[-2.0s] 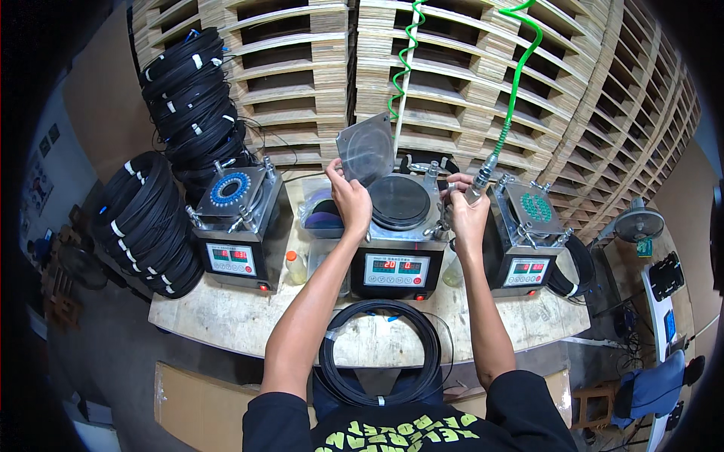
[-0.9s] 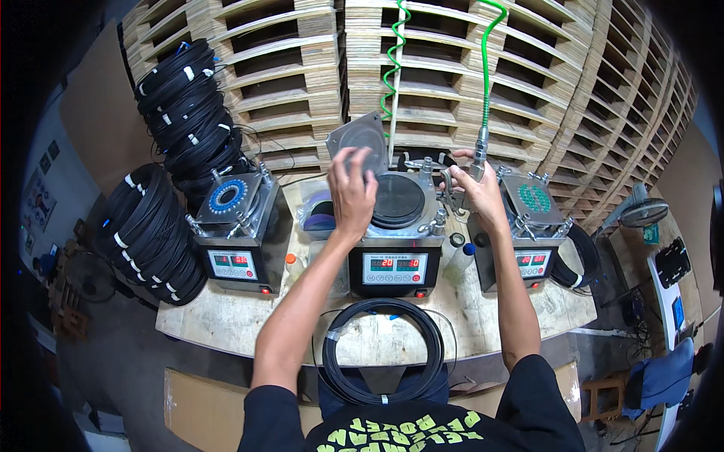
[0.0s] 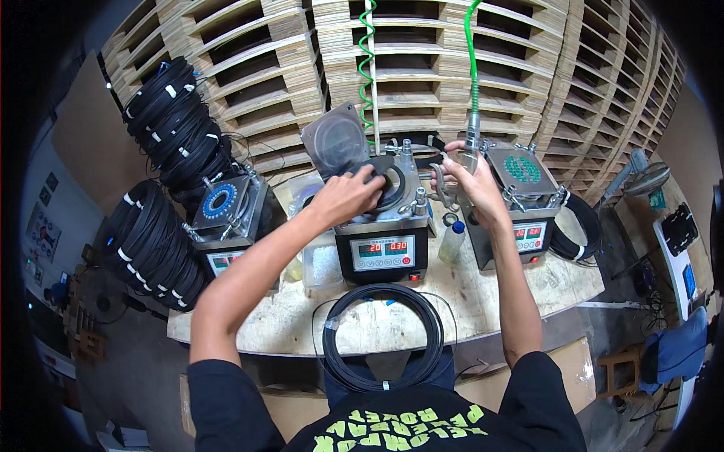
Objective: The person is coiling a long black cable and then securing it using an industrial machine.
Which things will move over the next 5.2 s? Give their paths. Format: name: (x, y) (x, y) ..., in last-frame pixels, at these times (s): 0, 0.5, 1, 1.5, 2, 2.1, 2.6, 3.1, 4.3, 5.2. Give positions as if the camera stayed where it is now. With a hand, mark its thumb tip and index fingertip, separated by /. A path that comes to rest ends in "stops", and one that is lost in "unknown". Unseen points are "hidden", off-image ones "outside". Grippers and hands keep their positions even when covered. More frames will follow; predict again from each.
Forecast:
metal air gun on green hose: (469, 156) (443, 139) (446, 150) (464, 142) (449, 129) (448, 118) (426, 95) (389, 108) stops
round black polishing pad: (379, 181) (364, 185) (360, 189) (364, 188) (372, 184) (371, 182) (374, 182) (364, 186) stops
small bottle with blue cap: (451, 243) (451, 243) (451, 243) (451, 243) (451, 243) (451, 243) (451, 243) (451, 243) (366, 178) (371, 157)
left hand: (366, 196)/(378, 184) (347, 186)/(354, 152) (351, 186)/(363, 155) (352, 184)/(366, 156) (360, 193)/(374, 176) (364, 197)/(374, 183) (369, 188)/(369, 186) (329, 171)/(322, 163) (338, 185)/(320, 161) (336, 183)/(320, 162)
right hand: (443, 162)/(443, 151) (421, 148)/(444, 124) (436, 190)/(446, 145) (482, 140)/(485, 111) (449, 144)/(453, 98) (442, 139)/(444, 94) (402, 108)/(413, 86) (471, 209)/(461, 182) (384, 178)/(374, 161) (383, 157)/(375, 145)

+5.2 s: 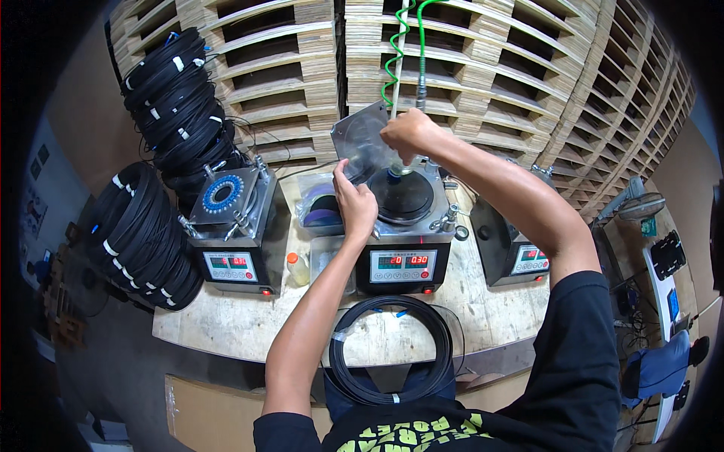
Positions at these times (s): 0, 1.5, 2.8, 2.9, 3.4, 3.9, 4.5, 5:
square metal fixture plate with green slots: (363, 140) (362, 139) (400, 171) (399, 174) (401, 181) stops
small bottle with blue cap: (402, 164) (470, 259) stops
left hand: (358, 186)/(342, 161) (351, 176)/(347, 177) (364, 172)/(359, 164) (364, 176)/(358, 166) (367, 186)/(356, 175) (364, 188)/(355, 182) (352, 319)/(345, 303) (348, 321)/(344, 303)
right hand: (411, 164)/(402, 150) (404, 115)/(395, 115) (432, 176)/(433, 159) (432, 177)/(432, 160) (433, 185)/(431, 168) (432, 185)/(430, 176) (426, 309)/(434, 298) (421, 326)/(430, 304)

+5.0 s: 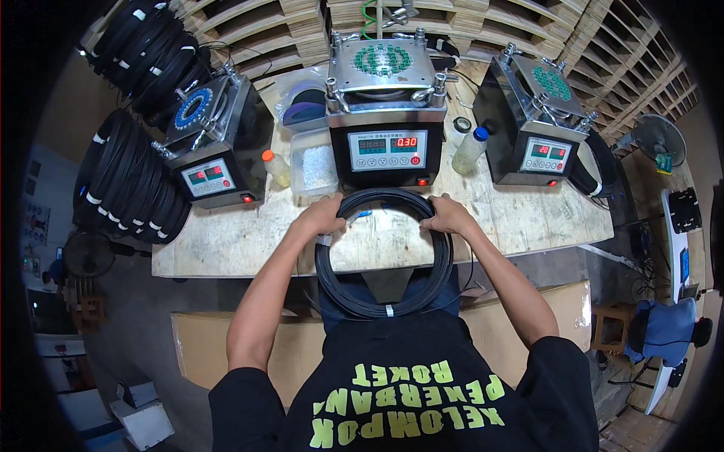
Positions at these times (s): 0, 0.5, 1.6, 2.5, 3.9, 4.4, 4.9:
black cable coil with blue connectors: (385, 254) (389, 255) (255, 251) (177, 150) (176, 155) (161, 151) (161, 145)
left hand: (339, 223)/(334, 204) (297, 227)/(290, 215) (195, 244)/(185, 233) (170, 126)/(176, 126) (170, 110)/(178, 111) (158, 94)/(166, 87) (177, 75)/(185, 68)
right hand: (420, 226)/(431, 203) (433, 231)/(432, 211) (299, 203)/(296, 165) (212, 108)/(236, 91) (222, 68)/(222, 61) (220, 67)/(209, 60) (237, 77)/(228, 65)

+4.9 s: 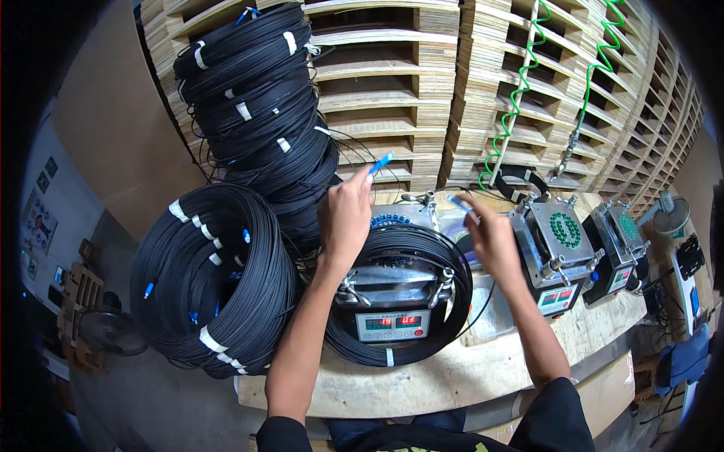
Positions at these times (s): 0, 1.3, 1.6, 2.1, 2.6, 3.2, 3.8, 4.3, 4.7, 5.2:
left hand: (366, 180)/(369, 172) (342, 203)/(344, 187) (337, 198)/(337, 183) (342, 197)/(342, 181) (369, 198)/(367, 192) (369, 217)/(366, 212) (367, 206)/(368, 206) (377, 211)/(372, 205) (375, 213)/(373, 206) (384, 195)/(377, 197)
right hand: (467, 222)/(457, 203) (416, 212)/(413, 209) (404, 214)/(400, 209) (401, 214)/(401, 206) (427, 250)/(421, 214) (434, 264)/(410, 223) unknown

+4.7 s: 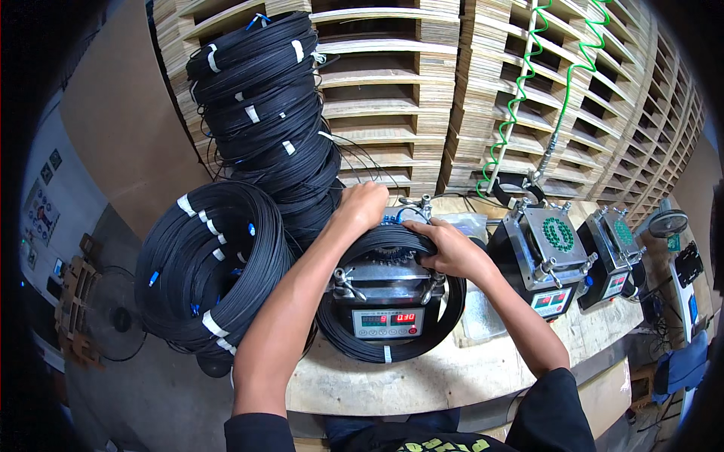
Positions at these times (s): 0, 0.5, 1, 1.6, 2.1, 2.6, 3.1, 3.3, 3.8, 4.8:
left hand: (376, 215)/(375, 208) (386, 199)/(379, 200) (386, 203)/(384, 209) (386, 206)/(377, 211) (387, 205)/(379, 213) (378, 191)/(377, 198) (368, 183)/(362, 183) (344, 185)/(341, 189) (340, 184)/(337, 193) (373, 296)/(359, 286)
right hand: (424, 261)/(405, 221) (420, 194)/(422, 179) (425, 190)/(423, 192) (432, 192)/(426, 190) (436, 187)/(429, 181) (431, 186)/(435, 178) (431, 210)/(444, 183) (421, 209)/(432, 186) (427, 208)/(438, 183) (469, 258)/(464, 243)

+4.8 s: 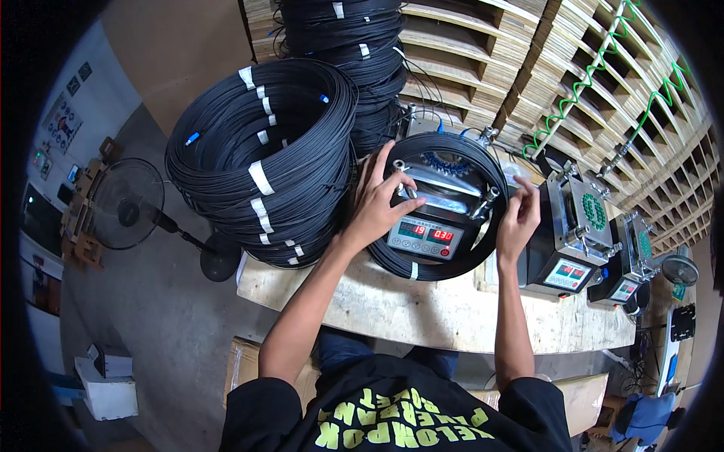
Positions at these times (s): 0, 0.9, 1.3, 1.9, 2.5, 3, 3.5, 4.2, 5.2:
left hand: (421, 202)/(409, 189) (394, 194)/(399, 182) (378, 188)/(366, 188) (386, 184)/(371, 184) (381, 184)/(368, 185) (378, 186)/(369, 185) (377, 187)/(371, 186) stops
right hand: (517, 194)/(516, 179) (504, 215)/(509, 198) (494, 223)/(496, 209) (493, 225)/(496, 209) (486, 216)/(495, 215) (493, 214)/(510, 213) (492, 224)/(501, 223) (498, 225)/(508, 221) (443, 248)/(447, 237)

